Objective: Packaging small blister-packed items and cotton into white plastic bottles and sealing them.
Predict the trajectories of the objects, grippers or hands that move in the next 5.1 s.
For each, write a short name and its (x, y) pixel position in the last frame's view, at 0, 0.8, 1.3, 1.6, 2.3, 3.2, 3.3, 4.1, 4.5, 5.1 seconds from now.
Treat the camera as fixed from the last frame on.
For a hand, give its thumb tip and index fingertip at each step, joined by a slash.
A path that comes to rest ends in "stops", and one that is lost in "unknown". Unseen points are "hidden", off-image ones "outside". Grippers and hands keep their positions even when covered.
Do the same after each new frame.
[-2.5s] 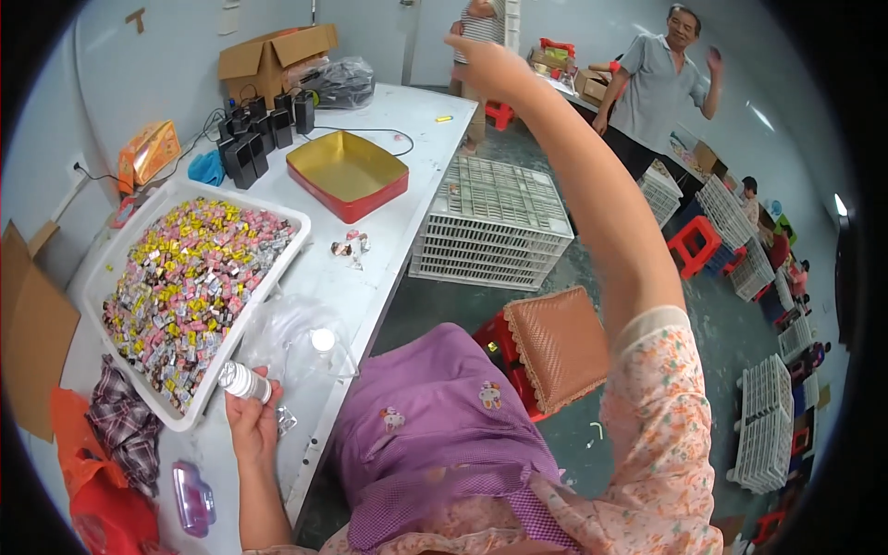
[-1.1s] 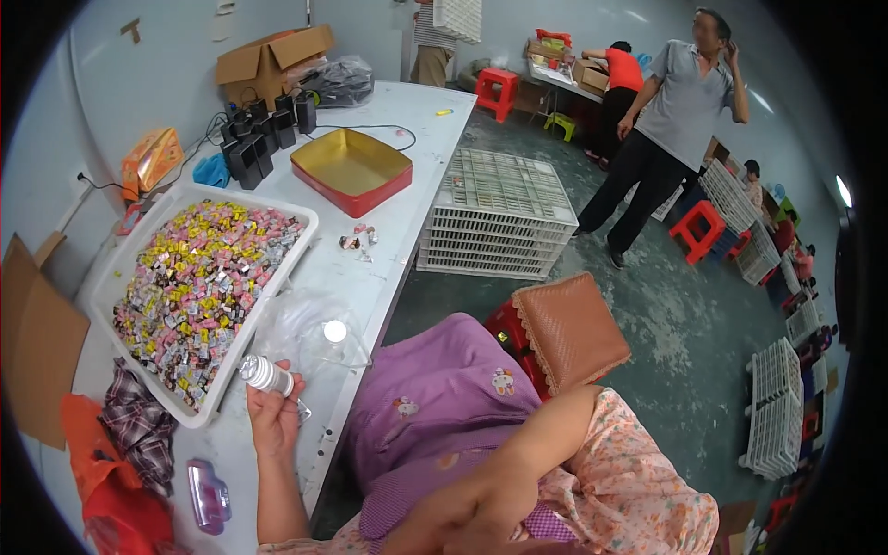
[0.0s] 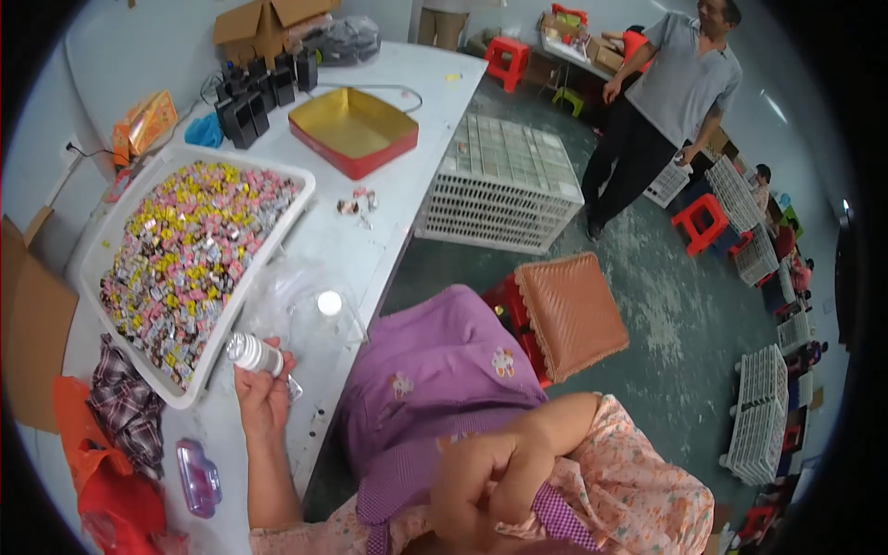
white plastic bottle: (255, 355) (259, 356) (254, 351) (255, 356) (251, 362) (258, 355) (256, 357) (258, 358) (259, 350) (239, 339)
left hand: (263, 367)/(248, 335) (267, 374)/(254, 340) (259, 367)/(245, 334) (263, 372)/(248, 339) (257, 376)/(242, 340) (263, 374)/(253, 339) (260, 374)/(248, 340) (263, 376)/(251, 340) (268, 371)/(253, 334) (250, 355)/(231, 324)
right hand: (480, 520)/(467, 542) (547, 291)/(483, 284) (469, 105)/(473, 82) (455, 185)/(455, 160) (527, 139)/(531, 113) (381, 72)/(380, 59) (409, 63)/(413, 52) (479, 332)/(468, 307) (531, 152)/(534, 126) (425, 409)/(409, 391)

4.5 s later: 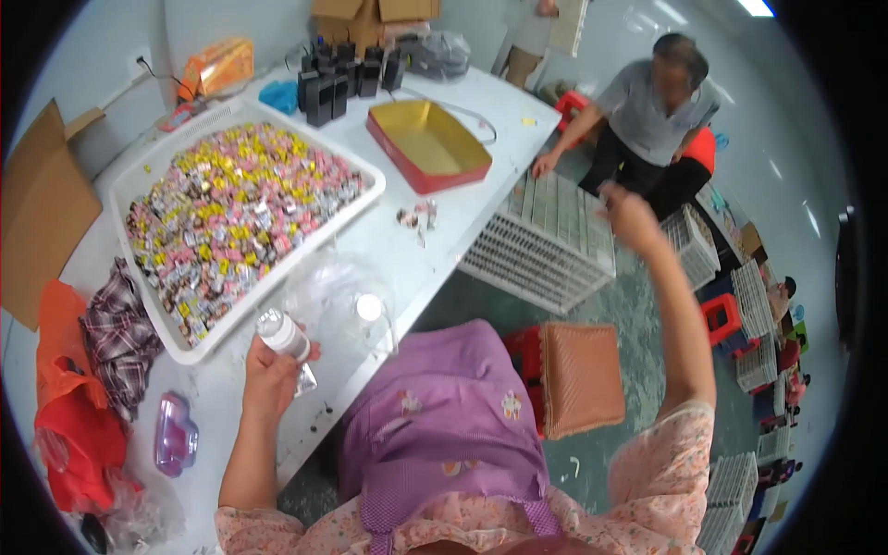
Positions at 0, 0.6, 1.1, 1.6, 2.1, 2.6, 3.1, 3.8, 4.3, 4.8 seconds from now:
white plastic bottle: (283, 336) (262, 323) (265, 336) (246, 331) (257, 345) (254, 342) (263, 343) (257, 332) (248, 342) (245, 346)
white bottle cap: (369, 307) (369, 307) (369, 307) (369, 307) (343, 292) (321, 280) hidden hidden hidden hidden
clear plastic bag: (339, 296) (339, 296) (339, 296) (339, 296) (339, 296) (314, 300) (313, 301) (318, 302) (308, 318) (295, 298)
left hand: (288, 359)/(280, 317) (276, 339)/(260, 301) (271, 353)/(254, 316) (266, 347)/(241, 312) (278, 354)/(256, 323) (276, 354)/(256, 328) (287, 361)/(257, 327) (276, 344)/(253, 318) (268, 348)/(246, 328) (265, 354)/(240, 330)
right hand: (588, 217)/(595, 193) (430, 434)/(417, 413) (556, 155)/(566, 138) (398, 354)/(387, 321) (328, 320)/(328, 312) (319, 299)/(314, 276) (315, 309)/(307, 294) (331, 340)/(321, 327) (307, 307)/(301, 286) (310, 318)/(297, 309)

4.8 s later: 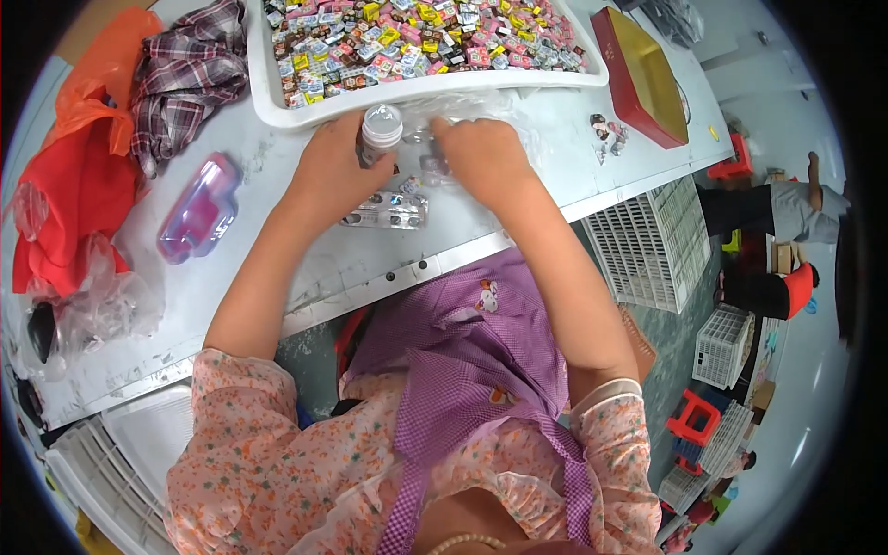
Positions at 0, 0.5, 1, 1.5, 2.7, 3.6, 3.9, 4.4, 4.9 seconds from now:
white plastic bottle: (380, 133) (401, 128) (416, 133) (434, 137) stops
clear plastic bag: (461, 117) (485, 133) (485, 133) (485, 133) (494, 137) stops
small white blister pack: hidden hidden hidden hidden hidden (481, 187) (477, 203) (458, 246) (450, 263)
crinkled silver blister pack: (456, 133) (487, 147) (500, 184) (395, 157) (440, 205) stops
left hand: (387, 156)/(369, 112) (406, 153)/(389, 108) (405, 157)/(397, 110) (397, 164)/(401, 153) (427, 188)/(431, 159) (450, 196)/(460, 174) (461, 207)/(472, 186) (446, 238)/(455, 228) (441, 255)/(450, 247)
right hand: (455, 147)/(445, 129) (490, 167)/(500, 185) (500, 202)/(500, 220) (505, 190)/(507, 175) (546, 154)/(538, 144) (530, 181)/(519, 167) (518, 195)/(502, 202) (474, 250)/(459, 242) (458, 270)/(441, 258)

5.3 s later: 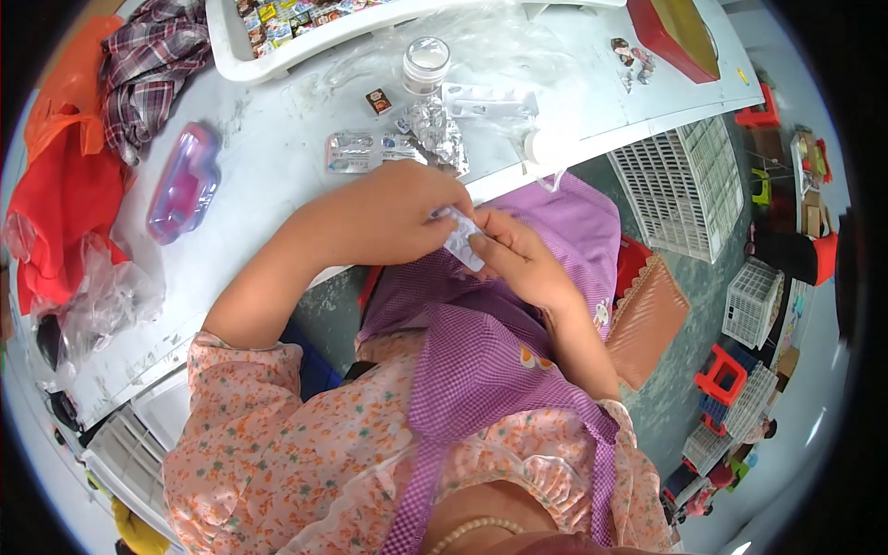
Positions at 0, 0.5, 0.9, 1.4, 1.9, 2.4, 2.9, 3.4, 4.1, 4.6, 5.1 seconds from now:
small white blister pack: (462, 237) (469, 279) (453, 270) (462, 231) (459, 233) (465, 257) (462, 227) (464, 228) (443, 142) (434, 129) (452, 147)
left hand: (451, 226)/(463, 215) (462, 267)/(471, 258) (449, 253)/(458, 245) (460, 224)/(468, 207) (458, 220)/(468, 206) (465, 233)/(490, 231) (462, 219)/(479, 207) (460, 214)/(482, 192) (435, 126)/(442, 104) (419, 118)/(428, 94) (407, 145)/(417, 133)
right hand: (473, 241)/(454, 232) (469, 265)/(453, 255) (462, 274)/(440, 265) (473, 244)/(450, 237) (467, 242)/(444, 235) (462, 238)/(438, 229) (476, 242)/(451, 227) (471, 232)/(454, 220) (485, 143)/(444, 145) (474, 125)/(435, 125) (491, 131)/(468, 130)

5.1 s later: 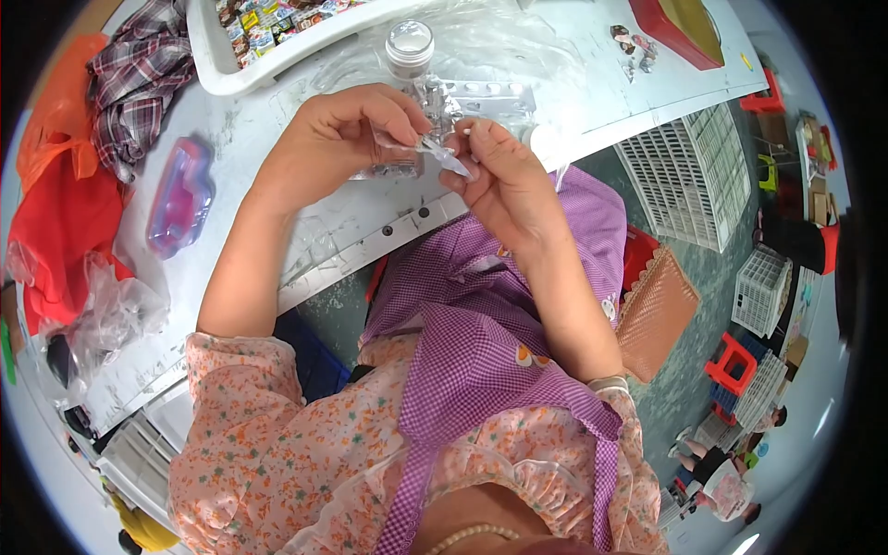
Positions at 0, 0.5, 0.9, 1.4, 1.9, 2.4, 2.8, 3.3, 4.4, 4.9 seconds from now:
small white blister pack: (438, 150) (486, 107) (487, 98) stops
crinkled silver blister pack: (429, 138) (429, 138) (437, 125) (427, 116) (405, 115) (403, 110) (403, 108) (428, 131) stops
left hand: (396, 149)/(404, 137) (419, 117)/(460, 97) (397, 154)/(413, 134) (395, 137)/(386, 108) (390, 112)/(398, 89) (371, 102)/(384, 75) (365, 116)/(366, 95) (388, 107)/(401, 91) (383, 126)/(399, 104) (385, 126)/(396, 98)
right hand: (483, 129)/(459, 129) (519, 154)/(498, 165) (442, 166)/(467, 136) (464, 154)/(478, 155) (451, 157)/(463, 158) (446, 125)/(449, 131) (424, 131)/(434, 122) (470, 132)/(468, 149) (482, 153)/(467, 161) (483, 152)/(461, 158)

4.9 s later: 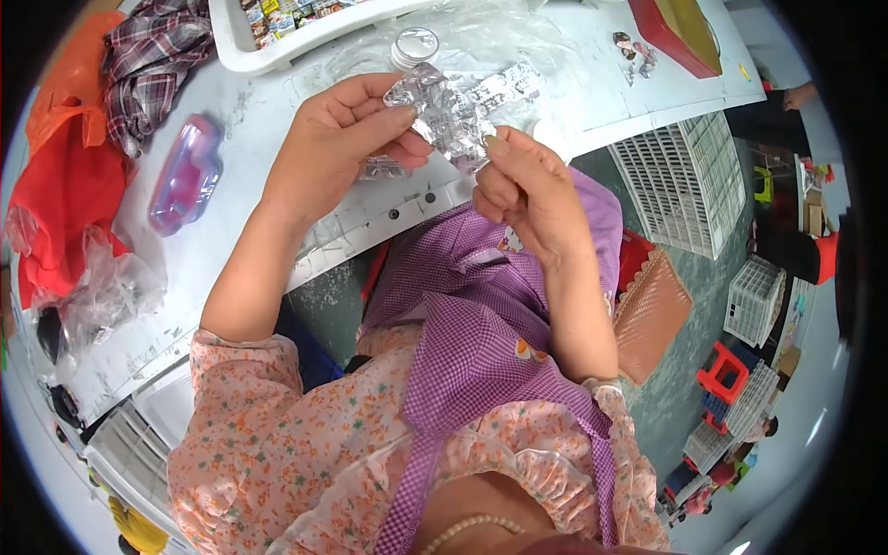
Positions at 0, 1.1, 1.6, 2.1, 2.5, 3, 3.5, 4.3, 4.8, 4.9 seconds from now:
white bottle cap: (546, 136) (546, 136) (546, 136) (546, 136) (546, 136) (546, 136) (546, 136) (558, 130) (573, 82) (556, 61)
clear plastic bag: (499, 49) (499, 49) (499, 49) (499, 49) (499, 49) (519, 44) (530, 50) (521, 45) stops
crinkled silver blister pack: (441, 117) (444, 141) (457, 132) (509, 109) (500, 44) stops
silver blister pack with dark pills: (382, 168) (382, 168) (382, 168) (382, 168) (382, 168) (382, 168) (387, 158) (394, 145) (321, 104) (323, 110)
left hand: (401, 110)/(412, 86) (416, 123)/(435, 101) (419, 124)/(438, 103) (416, 129)/(421, 98) (444, 161)/(462, 136) (495, 138)/(515, 110) (493, 88)/(524, 65) (387, 162)/(403, 125) (304, 90)/(302, 66) (304, 91)/(300, 68)
right hand: (493, 140)/(471, 146) (505, 159)/(501, 129) (494, 146)/(491, 169) (542, 130)/(550, 161) (558, 66)/(581, 65) (588, 46)/(594, 57) (597, 78)/(599, 76) (537, 139)/(568, 114) (564, 90)/(581, 59) (550, 89)/(566, 61)

